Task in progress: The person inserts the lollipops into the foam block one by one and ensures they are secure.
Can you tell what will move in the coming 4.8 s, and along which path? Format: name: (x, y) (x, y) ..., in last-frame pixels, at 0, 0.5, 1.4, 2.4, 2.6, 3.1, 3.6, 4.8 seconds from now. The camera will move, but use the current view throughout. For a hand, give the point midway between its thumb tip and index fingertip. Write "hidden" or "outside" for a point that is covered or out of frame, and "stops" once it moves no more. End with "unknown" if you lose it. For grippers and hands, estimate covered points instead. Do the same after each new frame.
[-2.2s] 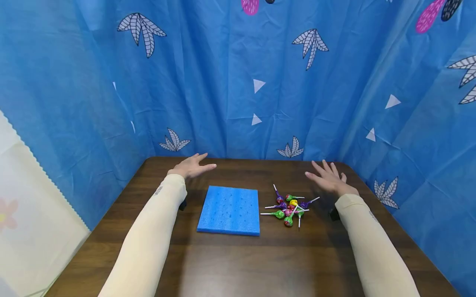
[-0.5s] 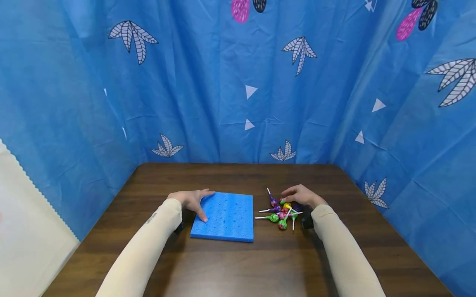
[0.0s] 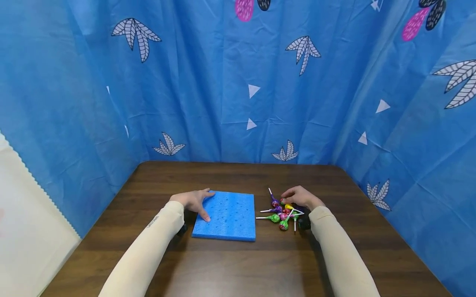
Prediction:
blue foam block: (225, 215) (230, 215) (236, 216) (236, 216) (236, 216) (237, 215) (238, 215) hidden
green lollipop: (284, 200) (284, 200) (283, 195) (272, 183) (269, 181) (263, 179) (254, 177) (234, 180)
right hand: (283, 202) (283, 203) (283, 195) (272, 181) (269, 178) (264, 176) (255, 174) (236, 176)

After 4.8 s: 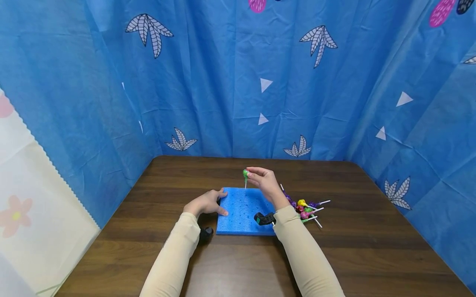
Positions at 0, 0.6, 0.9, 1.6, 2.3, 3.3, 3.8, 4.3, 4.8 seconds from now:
green lollipop: (245, 176) (239, 178) (235, 181) (234, 183) stops
right hand: (247, 172) (240, 174) (236, 177) (234, 180) (233, 184) (234, 183) (242, 180) (263, 177) (282, 183)

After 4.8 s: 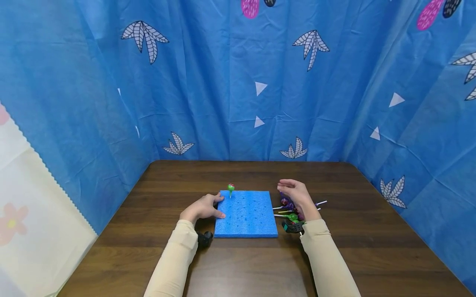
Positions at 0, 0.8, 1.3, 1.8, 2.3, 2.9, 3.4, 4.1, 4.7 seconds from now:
purple lollipop: (284, 200) (283, 198) (283, 197) (283, 195) (284, 191) (280, 184) (277, 182) (272, 179) (267, 177)
right hand: (279, 185) (285, 197) (285, 200) (284, 197) (285, 193) (282, 187) (280, 185) (276, 179) (271, 177)

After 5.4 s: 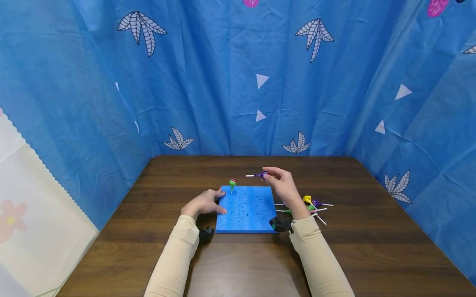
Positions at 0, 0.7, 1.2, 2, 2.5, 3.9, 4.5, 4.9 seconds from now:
purple lollipop: (261, 176) (254, 177) (246, 177) (238, 184) (236, 189) (231, 194) stops
right hand: (264, 173) (256, 176) (248, 175) (237, 182) (235, 187) stops

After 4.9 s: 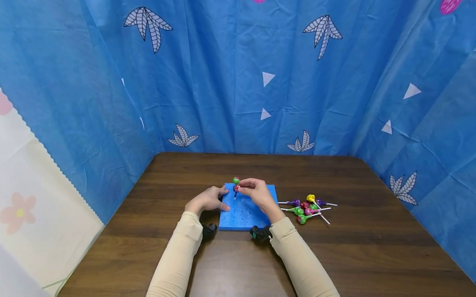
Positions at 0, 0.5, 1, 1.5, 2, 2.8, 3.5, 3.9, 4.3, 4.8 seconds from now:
purple lollipop: (295, 203) (295, 203) (295, 203) (295, 203) (295, 203) (293, 203) (292, 203) (294, 202) (291, 198) (287, 190)
right hand: (237, 187) (242, 184) (256, 176) (279, 181) (290, 189) (294, 200) (296, 204) (297, 204) (294, 201) (289, 193)

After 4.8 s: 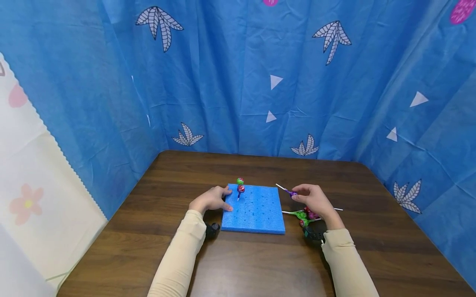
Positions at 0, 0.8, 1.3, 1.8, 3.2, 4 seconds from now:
purple lollipop: (292, 193) (281, 187) (275, 184) (271, 184) (254, 188) (246, 195)
right hand: (293, 196) (283, 189) (277, 184) (272, 183) (256, 187) (246, 194)

